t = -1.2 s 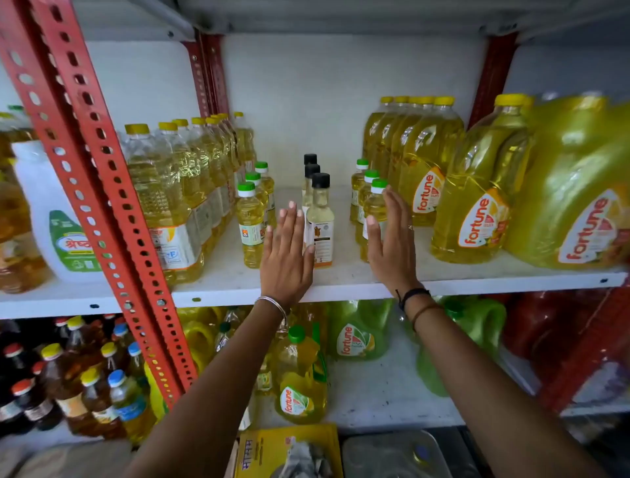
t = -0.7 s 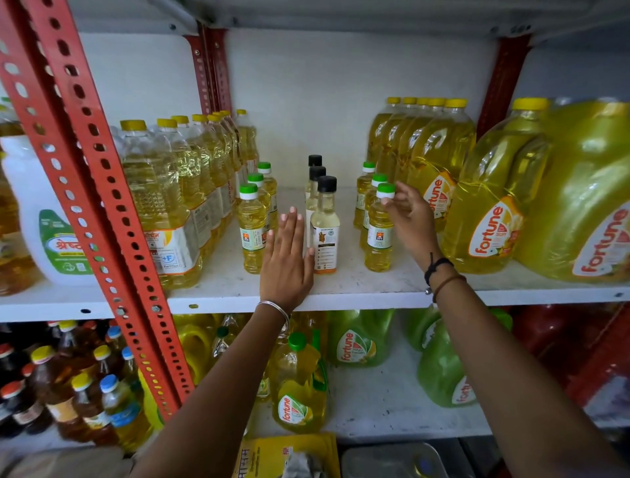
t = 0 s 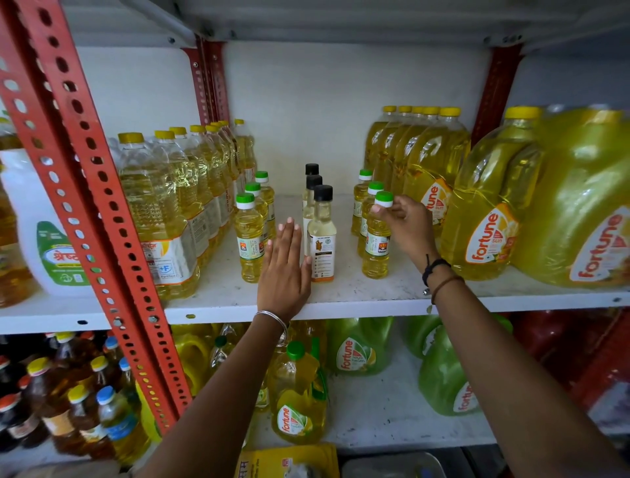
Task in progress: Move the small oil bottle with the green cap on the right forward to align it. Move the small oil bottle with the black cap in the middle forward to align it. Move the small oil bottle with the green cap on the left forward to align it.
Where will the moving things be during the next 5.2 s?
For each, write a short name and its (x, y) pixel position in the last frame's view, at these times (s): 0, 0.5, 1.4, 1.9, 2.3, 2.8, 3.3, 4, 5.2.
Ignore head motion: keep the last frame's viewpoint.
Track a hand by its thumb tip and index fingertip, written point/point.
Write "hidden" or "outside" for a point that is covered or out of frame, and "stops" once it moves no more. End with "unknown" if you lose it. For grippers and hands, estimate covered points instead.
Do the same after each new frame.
small green-capped oil bottle: (378, 237) (388, 252) (393, 248) stops
small black-capped oil bottle: (322, 236) (322, 236) (322, 236) (320, 237) (317, 239) (314, 239) (319, 246) stops
left hand: (307, 254)/(295, 224) (307, 254)/(296, 225) (282, 265)/(271, 232) (270, 261)/(255, 227) (272, 262)/(259, 229) (271, 263)/(258, 229) (272, 264)/(261, 230) (261, 267)/(251, 232) (189, 251)/(180, 215)
right hand: (374, 206)/(380, 201) (386, 216)/(389, 207) (402, 199)/(407, 189) (318, 204)/(329, 191) (310, 209)/(327, 199) (303, 208)/(320, 206) (310, 220)/(318, 218) (315, 221)/(336, 209) (224, 209)/(244, 203)

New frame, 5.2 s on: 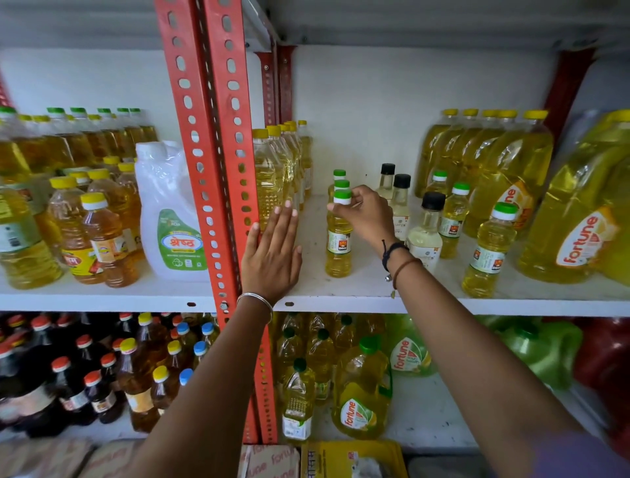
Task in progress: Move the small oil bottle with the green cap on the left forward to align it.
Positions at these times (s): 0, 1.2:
small green-capped oil bottle: (340, 235) (345, 249)
right hand: (327, 203)/(342, 198) (339, 215)/(343, 211)

